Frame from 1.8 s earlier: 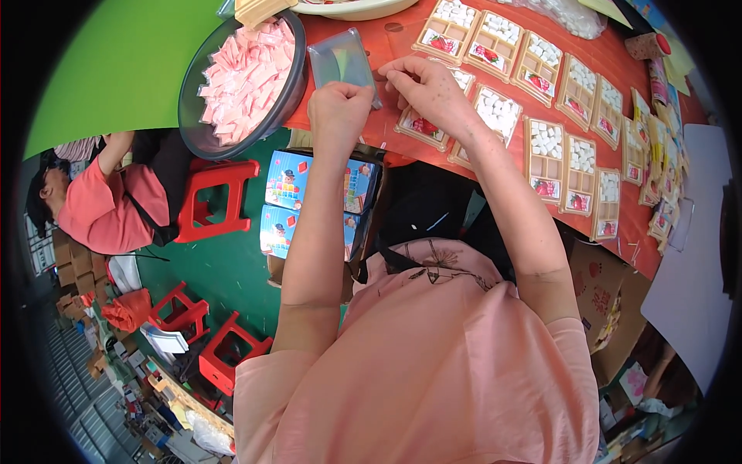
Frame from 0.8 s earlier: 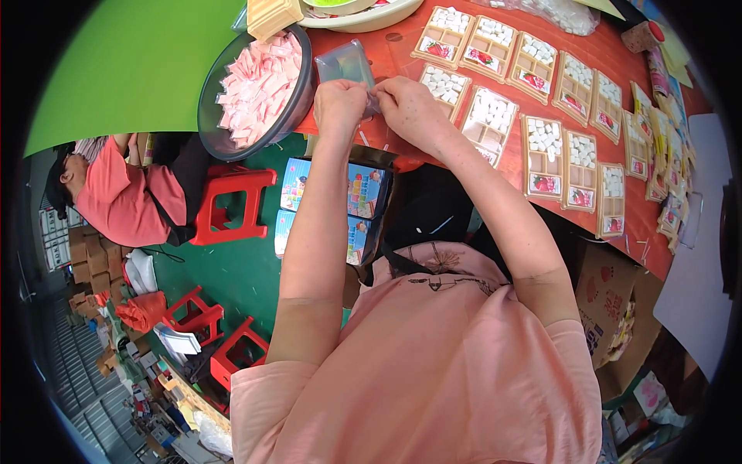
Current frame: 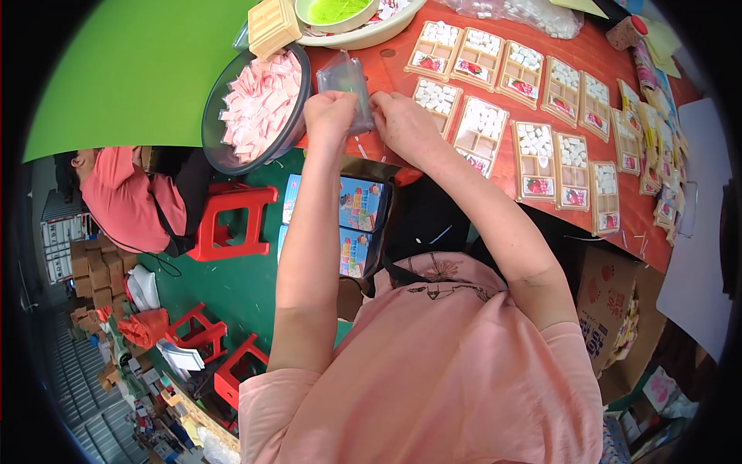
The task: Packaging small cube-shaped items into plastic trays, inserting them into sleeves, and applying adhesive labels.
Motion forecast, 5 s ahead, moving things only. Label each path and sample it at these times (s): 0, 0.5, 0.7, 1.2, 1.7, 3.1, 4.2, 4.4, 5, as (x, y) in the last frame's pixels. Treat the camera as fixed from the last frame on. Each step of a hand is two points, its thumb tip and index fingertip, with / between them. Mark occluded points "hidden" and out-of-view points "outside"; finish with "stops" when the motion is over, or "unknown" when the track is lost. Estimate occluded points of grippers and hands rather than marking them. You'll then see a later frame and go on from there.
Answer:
bunch of clear plastic lids: (345, 88) (389, 50) (464, 43) (464, 51) (424, 59) (455, 48) (447, 49) stops
clear plastic lid: hidden hidden hidden (559, 71) (563, 84) stops
clear plastic lid: hidden hidden hidden hidden hidden (483, 48) (521, 55) stops
left hand: (353, 99)/(356, 104) (385, 77)/(392, 73) (453, 77)/(460, 74) (464, 60)/(471, 68) (420, 67)/(426, 72) (450, 63)/(460, 67) (447, 58)/(463, 66) (445, 60)/(462, 66) (447, 67)/(454, 67)
right hand: (376, 111)/(377, 106) (401, 64)/(416, 44) (449, 70)/(463, 43) (542, 81)/(554, 75) (516, 76)/(553, 63) (477, 45)/(501, 41) (445, 76)/(435, 66) (447, 80)/(436, 68) (449, 69)/(448, 55)

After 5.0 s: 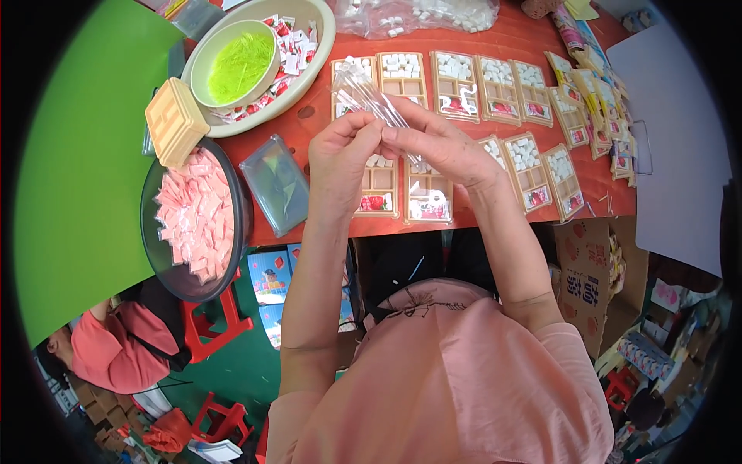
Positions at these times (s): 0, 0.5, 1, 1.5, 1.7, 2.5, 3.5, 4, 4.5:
bunch of clear plastic lids: (369, 107) (336, 124) (328, 132) (358, 117) (360, 93) (354, 98) hidden hidden hidden
left hand: (377, 122)/(385, 119) (328, 129)/(336, 127) (317, 137)/(322, 131) (345, 108)/(352, 107) (341, 90)/(350, 94) (372, 126)/(363, 110) (332, 158)/(327, 154) (373, 134)/(370, 135) outside
right hand: (384, 130)/(372, 102) (389, 81)/(419, 50) (384, 86)/(412, 72) (373, 88)/(380, 69) (368, 72)/(382, 50) (356, 82)/(356, 69) (347, 80)/(343, 68) (468, 150)/(457, 125) (588, 158)/(587, 142)

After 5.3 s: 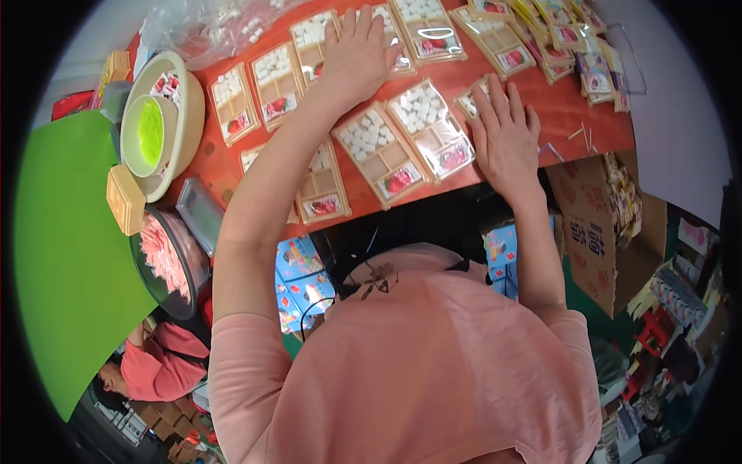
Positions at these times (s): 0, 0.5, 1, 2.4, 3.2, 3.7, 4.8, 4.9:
left hand: (392, 41)/(377, 18) (398, 98)/(379, 65) (409, 153)/(387, 112) (294, 184)/(286, 173) outside outside outside outside
right hand: (477, 122)/(481, 89) (469, 123)/(464, 97) (415, 123)/(407, 93) (351, 150)/(349, 114) outside outside outside outside

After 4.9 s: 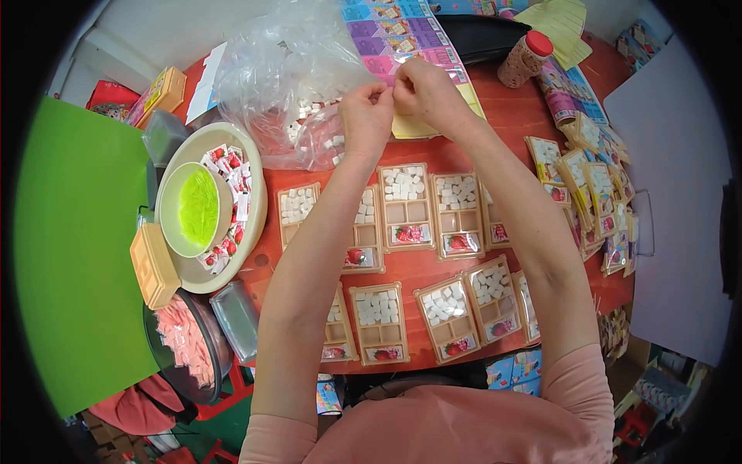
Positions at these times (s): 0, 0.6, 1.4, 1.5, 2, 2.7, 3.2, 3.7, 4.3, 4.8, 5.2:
pink adhesive label: hidden (407, 84) (617, 105) (645, 154) (285, 384) (334, 386) (347, 388) (339, 428) (338, 368) (323, 332) (326, 331)
sheet of colorful labels with yellow backing: (408, 60) (410, 55) (409, 67) (447, 86) hidden hidden hidden hidden hidden hidden hidden
left hand: (386, 89)/(386, 87) (382, 92)/(385, 88) (353, 90)/(351, 89) (390, 82)/(389, 85) (287, 386)/(315, 368) (318, 391)/(321, 385) (335, 390)/(332, 384) (304, 424)/(308, 420) (308, 368)/(319, 360) (296, 327)/(276, 327) (302, 330)/(286, 327)
right hand: (397, 85)/(402, 82) (393, 90)/(393, 85) (646, 138)/(644, 129) (650, 179)/(654, 169) (441, 339)/(436, 337) (374, 337)/(368, 326) (312, 306)/(305, 283) (362, 320)/(353, 304) (364, 371)/(367, 333) (359, 328)/(351, 320) (366, 334)/(341, 322)

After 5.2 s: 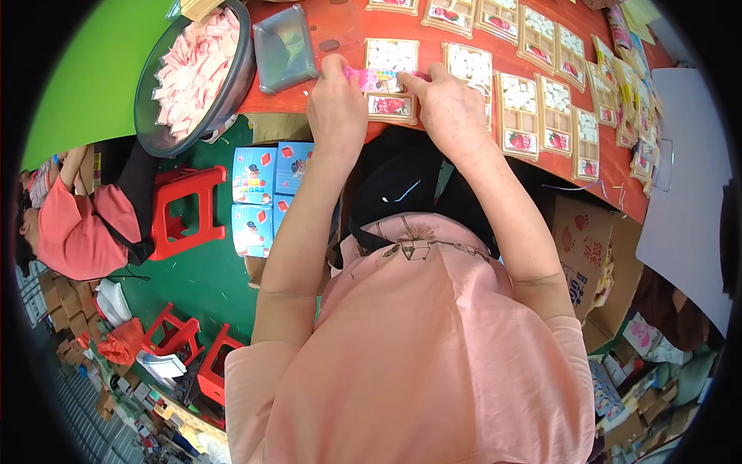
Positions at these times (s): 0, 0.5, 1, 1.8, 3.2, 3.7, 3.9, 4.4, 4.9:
tan tray of white cubes: (391, 81) (385, 113) (452, 107) (501, 167) (579, 108) (651, 132) (653, 123) hidden hidden
pink adhesive label: (384, 81) (380, 114) (445, 116) (526, 202) (572, 121) hidden hidden hidden hidden
left hand: (353, 76)/(338, 66) (370, 124)/(378, 128) (423, 126)/(435, 123) (489, 191)/(505, 164) (575, 129)/(570, 107) (519, 108)/(523, 97) (461, 52)/(460, 42) outside outside
right hand: (429, 97)/(406, 75) (424, 135)/(399, 113) (476, 128)/(464, 110) (540, 190)/(539, 174) (560, 143)/(596, 117) (651, 133)/(657, 131) (656, 120)/(667, 119) outside outside

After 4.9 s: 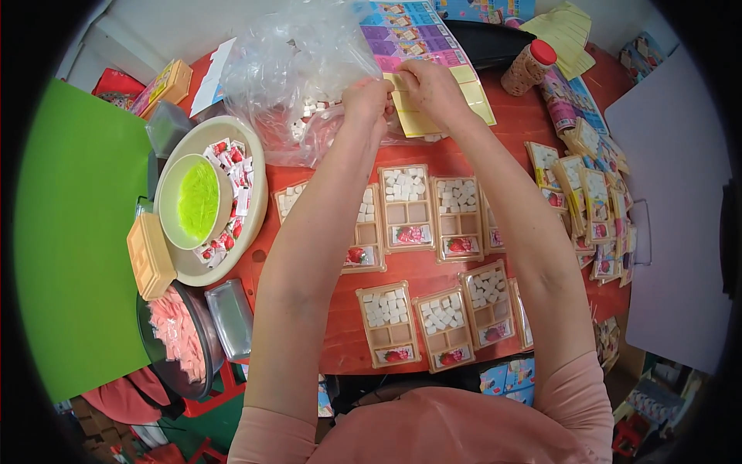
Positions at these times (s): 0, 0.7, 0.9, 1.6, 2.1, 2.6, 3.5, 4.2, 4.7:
tan tray of white cubes: (388, 325) (388, 325) (388, 325) (388, 325) (388, 325) (388, 325) (366, 339) (357, 345) (357, 345)
pink adhesive label: (420, 63) (420, 63) (419, 66) (637, 174) (429, 391) (382, 349) (327, 351) (348, 365) (351, 362)
sheet of colorful labels with yellow backing: (423, 63) (418, 70) (419, 70) (443, 77) hidden hidden hidden hidden hidden
left hand: (394, 84)/(393, 81) (385, 95)/(390, 89) (381, 98)/(382, 86) (404, 87)/(383, 96) (376, 382)/(400, 363) (346, 331)/(353, 338) (296, 346)/(305, 342) (323, 358)/(330, 353) (328, 350)/(335, 348)
right hand: (404, 72)/(401, 72) (392, 81)/(397, 78) (395, 74)/(397, 72) (648, 211)/(649, 199) (475, 356)/(479, 327) (419, 325)/(425, 305) (357, 321)/(362, 294) (381, 332)/(386, 301) (380, 334)/(380, 309)

